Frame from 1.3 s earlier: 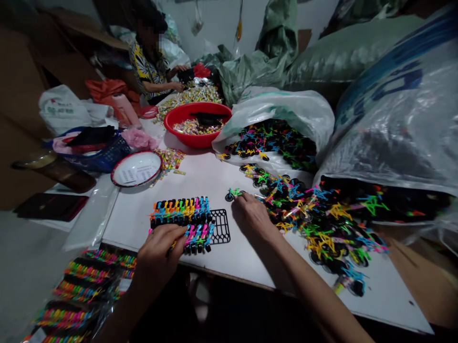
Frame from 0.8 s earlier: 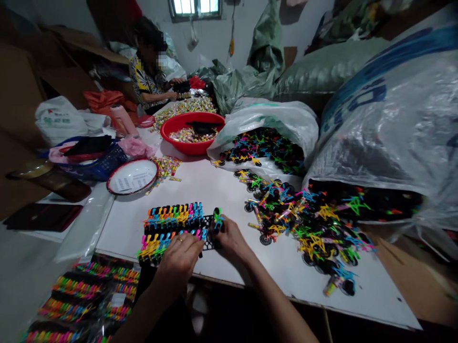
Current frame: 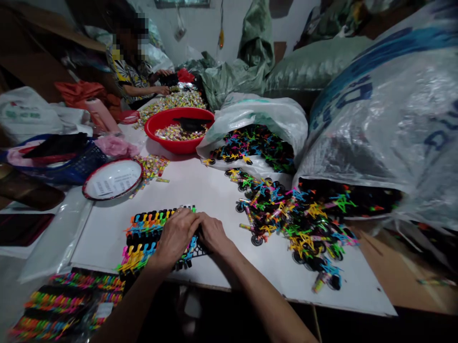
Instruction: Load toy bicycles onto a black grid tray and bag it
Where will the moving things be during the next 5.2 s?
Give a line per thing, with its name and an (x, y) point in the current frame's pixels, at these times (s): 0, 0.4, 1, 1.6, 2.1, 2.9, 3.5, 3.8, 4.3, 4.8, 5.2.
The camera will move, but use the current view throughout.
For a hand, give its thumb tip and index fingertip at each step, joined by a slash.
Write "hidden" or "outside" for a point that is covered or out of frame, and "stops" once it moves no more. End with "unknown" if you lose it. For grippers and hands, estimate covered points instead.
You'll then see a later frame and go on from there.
black grid tray: (166, 240) (171, 249) (172, 250) (162, 243) stops
green toy bicycle: (193, 212) (183, 217) stops
green toy bicycle: hidden hidden (221, 209) (212, 218) (198, 227) (193, 249) (188, 254) stops
blue toy bicycle: hidden hidden hidden (217, 217) (217, 217) (217, 217) (214, 208) (218, 200) (241, 176) (226, 191) (233, 182)
left hand: (200, 220)/(199, 220) (202, 234)/(201, 236) (198, 234)/(199, 235) (188, 221)/(189, 219) (201, 231)/(192, 238) (189, 259)/(193, 251) unknown
right hand: (199, 227)/(193, 221) (239, 205)/(232, 202) (223, 225)/(219, 223) (217, 224)/(217, 226) (206, 234)/(207, 235) (196, 256)/(191, 255) (223, 202)/(219, 204) (227, 195)/(226, 197) (253, 178)/(254, 177) (232, 198)/(231, 195) (232, 195)/(232, 194)

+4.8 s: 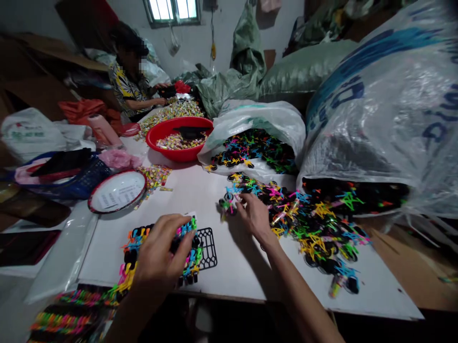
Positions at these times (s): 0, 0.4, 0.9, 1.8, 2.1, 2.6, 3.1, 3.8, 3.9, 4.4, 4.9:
black grid tray: (170, 252) (170, 252) (169, 255) (170, 255) (172, 254) (165, 249) (164, 252) (163, 258) (167, 259) (161, 262) (161, 261)
blue toy bicycle: (233, 194) (239, 185) (207, 227) (195, 224) stops
green toy bicycle with pink tube: (226, 207) (218, 204) (218, 204) (218, 204) (221, 203) (219, 239) (197, 247) (185, 270) stops
blue toy bicycle: hidden hidden hidden hidden hidden hidden hidden hidden hidden (235, 192) (219, 222)
right hand: (238, 201)/(237, 198) (237, 198)/(237, 197) (209, 238)/(202, 234) (212, 220)/(207, 220) (221, 195)/(224, 197) (205, 251)/(207, 250) (206, 258)/(201, 258) (242, 203)/(239, 205) (237, 213)/(234, 215) (240, 203)/(237, 204) (227, 225)/(230, 225)

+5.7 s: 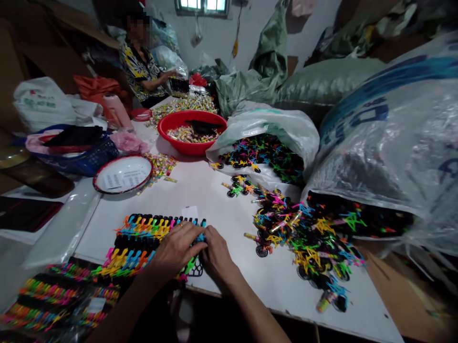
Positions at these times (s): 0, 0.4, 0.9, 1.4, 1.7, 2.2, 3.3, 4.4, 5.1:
black grid tray: (159, 249) (156, 243) (158, 241) (154, 242) (155, 246) (156, 243) (157, 242) (159, 247) (157, 239)
blue toy bicycle: (203, 230) (197, 214) stops
green toy bicycle: (235, 190) (235, 190) (225, 209) (235, 202) (209, 244) (196, 245) (196, 254) stops
orange toy bicycle: (238, 180) (238, 180) (228, 197) (202, 202) (202, 202) (202, 202) (192, 202) (208, 222) (201, 214)
left hand: (204, 239)/(205, 232) (198, 226)/(201, 228) (198, 224)/(199, 226) (198, 220)/(198, 223) (192, 228)/(197, 224) (197, 260)/(200, 253) (197, 224)/(200, 227) (204, 230)/(211, 227) (202, 225)/(207, 229)
right hand: (202, 240)/(197, 235) (214, 209)/(211, 207) (227, 223)/(224, 223) (228, 214)/(229, 216) (199, 250)/(199, 252) (196, 256)/(195, 257) (198, 202)/(194, 202) (208, 233)/(204, 230) (240, 187)/(236, 182)

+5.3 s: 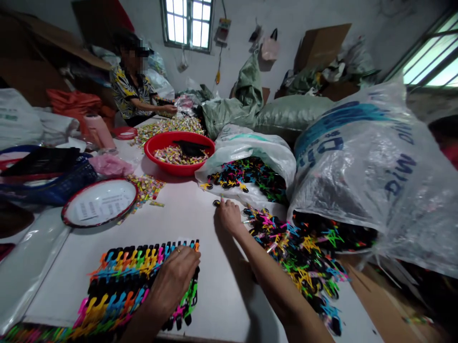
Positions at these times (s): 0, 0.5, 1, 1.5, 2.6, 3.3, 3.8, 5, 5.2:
black grid tray: (145, 288) (139, 279) (143, 284) (141, 285) (148, 279) (151, 288) (158, 289) (151, 303) (151, 303)
yellow toy bicycle: (220, 203) (215, 229) (203, 282) (195, 285) (199, 287) (203, 308) (204, 321) (199, 322) (199, 322)
left hand: (194, 259)/(201, 262) (193, 252)/(197, 255) (186, 298)/(197, 288) (196, 299)/(199, 288) (202, 306)/(204, 295) (193, 341)/(199, 337) outside outside outside
right hand: (224, 210)/(222, 203) (224, 226)/(221, 229) (198, 292)/(195, 291) (193, 294)/(188, 293) (194, 305)/(191, 306) (195, 324)/(196, 325) (202, 330)/(198, 337) (214, 312)/(215, 285) (212, 289)/(212, 269)

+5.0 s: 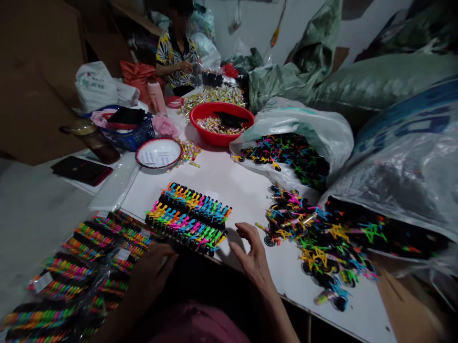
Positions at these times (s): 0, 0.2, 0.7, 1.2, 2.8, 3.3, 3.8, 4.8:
black grid tray: (190, 220) (190, 220) (191, 216) (191, 219) (218, 215) (231, 223) (236, 233) (206, 220)
left hand: (175, 255)/(176, 255) (194, 249)/(195, 241) (217, 244)/(215, 245) (174, 243)/(172, 237) (186, 225)/(190, 208) (205, 216)/(215, 213) (214, 222)/(224, 222) (188, 218)/(195, 215)
right hand: (232, 242)/(235, 227) (233, 228)/(235, 215) (225, 215)/(226, 205) (219, 210)/(218, 201) (242, 204)/(252, 196) (251, 223)/(246, 219) unknown

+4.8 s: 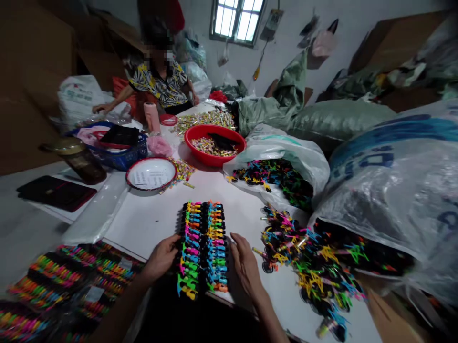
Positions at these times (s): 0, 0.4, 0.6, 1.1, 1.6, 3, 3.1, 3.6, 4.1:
black grid tray: (203, 248) (199, 215) stops
small white paper label: (212, 218) (212, 218) (247, 287) (215, 217) hidden (124, 165) (124, 165) (124, 165) (129, 167)
clear plastic bag: (97, 210) (97, 210) (97, 210) (87, 209) (84, 209) (73, 203) stops
left hand: (183, 248)/(190, 243) (142, 216)/(139, 212) (114, 206)/(102, 206) (117, 206)/(117, 206) (116, 205)/(115, 195) (123, 199)/(126, 203) stops
right hand: (229, 244)/(226, 234) (240, 315)/(230, 299) (252, 287)/(247, 287) (217, 215)/(218, 216) unknown

